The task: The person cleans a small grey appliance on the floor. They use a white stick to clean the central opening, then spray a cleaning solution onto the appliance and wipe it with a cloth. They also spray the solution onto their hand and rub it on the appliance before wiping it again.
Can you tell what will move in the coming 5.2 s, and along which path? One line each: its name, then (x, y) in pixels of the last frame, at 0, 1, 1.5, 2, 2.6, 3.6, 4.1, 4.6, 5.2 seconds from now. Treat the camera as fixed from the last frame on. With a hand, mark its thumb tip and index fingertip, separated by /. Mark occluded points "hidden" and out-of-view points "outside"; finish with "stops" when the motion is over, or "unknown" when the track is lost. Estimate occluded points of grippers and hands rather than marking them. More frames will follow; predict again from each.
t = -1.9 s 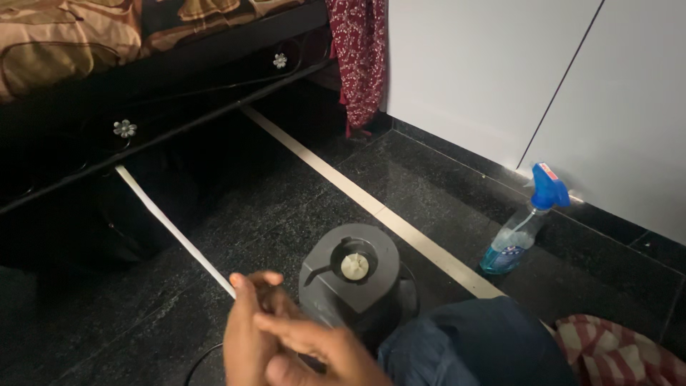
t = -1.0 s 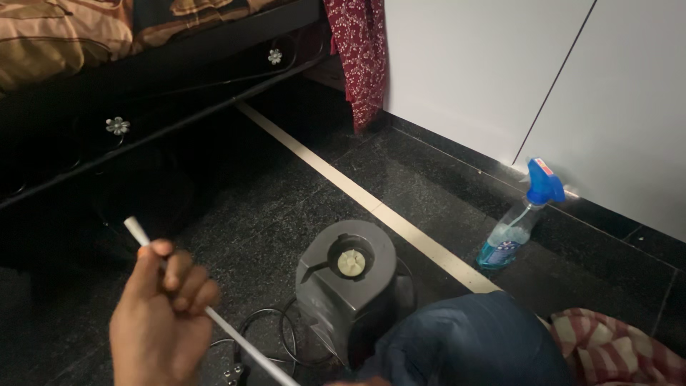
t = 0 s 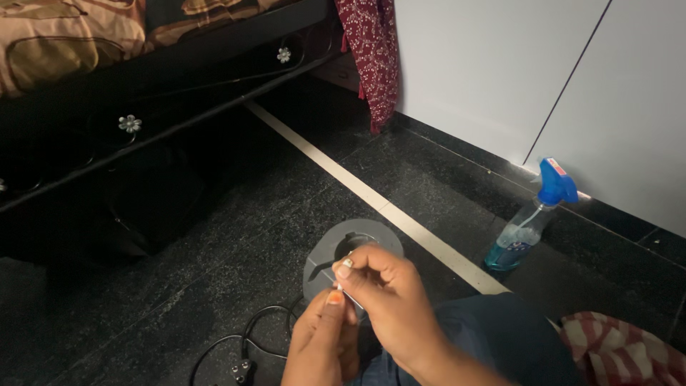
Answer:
thin white stick: (341, 287) (340, 293) (364, 300) (353, 301) (336, 298) (327, 292) (353, 223) (411, 167) (443, 224)
left hand: (336, 296)/(350, 318) (341, 305)/(356, 301) (360, 320)/(373, 331) (351, 315)/(370, 323) (332, 322)/(353, 314) (324, 317)/(343, 330) (163, 257)/(187, 256) (274, 256)/(271, 240) (291, 267)/(286, 266)
right hand: (341, 269)/(336, 280) (344, 270)/(326, 285) (405, 214)/(391, 228) (348, 264)/(332, 271) (327, 306)/(315, 310) (379, 238)/(358, 257) (422, 266)/(412, 268) (441, 199)/(436, 182) (451, 237)/(449, 228)

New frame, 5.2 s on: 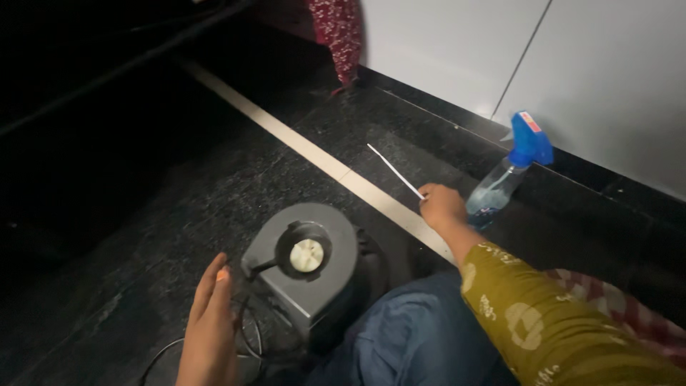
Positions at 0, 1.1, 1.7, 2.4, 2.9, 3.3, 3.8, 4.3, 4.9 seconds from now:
thin white stick: (413, 189) (449, 202) stops
grey mixer grinder base: (307, 274) (307, 274) (307, 275) (353, 160) (377, 147) (408, 148) stops
black power cord with plug: (244, 332) (219, 342) (229, 344) (292, 220) (327, 197) (367, 201) (338, 234) (335, 261) (334, 249)
left hand: (222, 265)/(223, 260) (230, 346)/(218, 336) (246, 287)/(243, 299) (297, 150)/(316, 159) (321, 139)/(319, 146) (366, 155)/(346, 159) (275, 235)/(243, 228) (324, 226)/(316, 216) (322, 205)/(323, 195)
right hand: (421, 202)/(419, 193) (328, 247)/(334, 201) (323, 248)/(333, 209) (372, 125)/(393, 100) (410, 103)/(422, 83) (400, 94)/(408, 68) (295, 178)/(292, 162) (298, 225)/(290, 201) (307, 186)/(303, 187)

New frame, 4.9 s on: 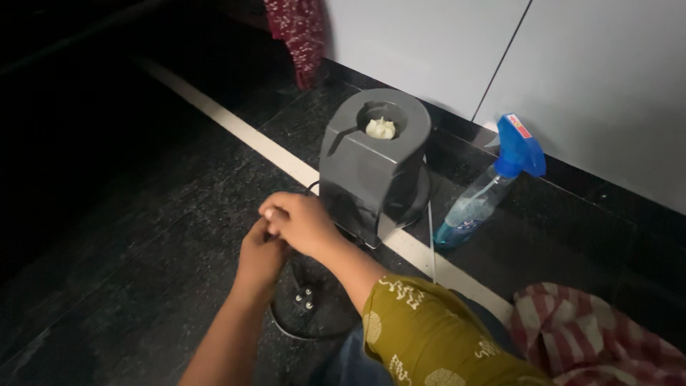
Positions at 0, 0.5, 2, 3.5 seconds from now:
black power cord with plug: (300, 281) (302, 301) stops
left hand: (286, 230)/(288, 219) (245, 212)/(246, 234) outside outside
right hand: (267, 214)/(263, 213) (271, 213)/(262, 226) outside (199, 377)/(195, 363)

